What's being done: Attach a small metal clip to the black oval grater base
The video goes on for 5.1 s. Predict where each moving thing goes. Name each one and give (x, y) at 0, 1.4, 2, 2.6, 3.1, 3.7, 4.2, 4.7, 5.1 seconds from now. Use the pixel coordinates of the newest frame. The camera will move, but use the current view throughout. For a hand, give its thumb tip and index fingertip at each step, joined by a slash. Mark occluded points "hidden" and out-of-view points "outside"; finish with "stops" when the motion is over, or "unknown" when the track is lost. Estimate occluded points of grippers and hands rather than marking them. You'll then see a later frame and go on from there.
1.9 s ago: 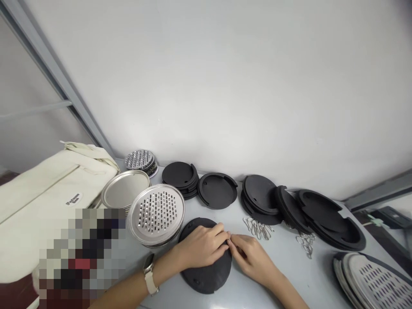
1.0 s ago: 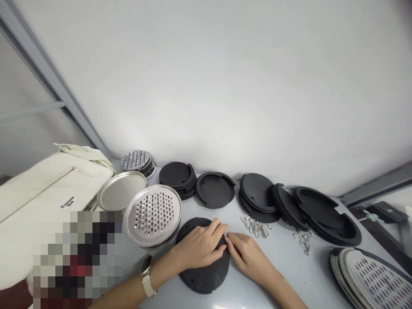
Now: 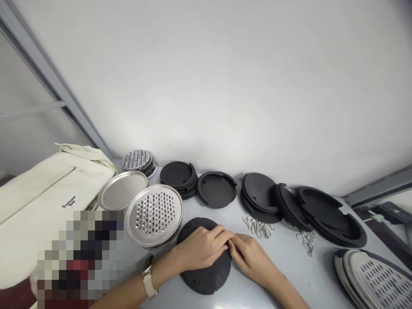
left hand: (226, 246)/(230, 241) (224, 244)/(231, 236) (224, 240)/(227, 235) (218, 237)/(224, 237) (216, 228)/(217, 229) (222, 243)/(219, 233) (225, 244)/(225, 237) (227, 244)/(229, 237) (227, 244)/(229, 237)
right hand: (230, 242)/(230, 251) (232, 241)/(233, 249) (231, 241)/(231, 247) (232, 241)/(236, 250) (231, 239)/(234, 249) (230, 241)/(236, 255) (231, 243)/(238, 257) (230, 242)/(236, 256) (229, 241)/(235, 254)

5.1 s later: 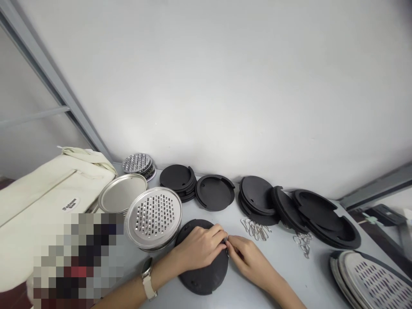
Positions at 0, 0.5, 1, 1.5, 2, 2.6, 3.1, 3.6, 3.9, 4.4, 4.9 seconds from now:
left hand: (225, 246)/(227, 239) (225, 246)/(226, 240) (225, 248)/(224, 242) (224, 247)/(225, 243) (225, 248)/(225, 242) (225, 248)/(225, 242) (223, 248)/(226, 245) (225, 246)/(225, 242) (219, 241)/(222, 242) (217, 236)/(221, 239) (223, 248)/(225, 239)

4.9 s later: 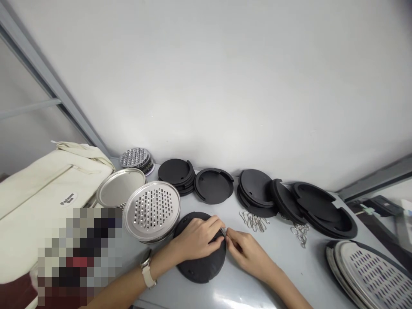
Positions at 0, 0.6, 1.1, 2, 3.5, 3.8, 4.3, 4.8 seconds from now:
left hand: (221, 239)/(223, 231) (221, 237)/(228, 226) (220, 238)/(228, 229) (220, 238)/(227, 231) (221, 233)/(226, 230) (218, 230)/(223, 230) (215, 229)/(218, 230) (215, 226)/(217, 229)

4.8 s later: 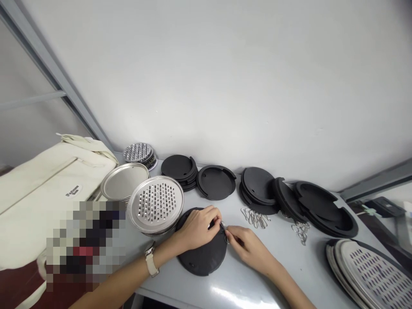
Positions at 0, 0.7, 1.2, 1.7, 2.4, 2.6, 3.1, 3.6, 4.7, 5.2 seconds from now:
left hand: (217, 221)/(219, 224) (223, 230)/(224, 227) (220, 235)/(223, 228) stops

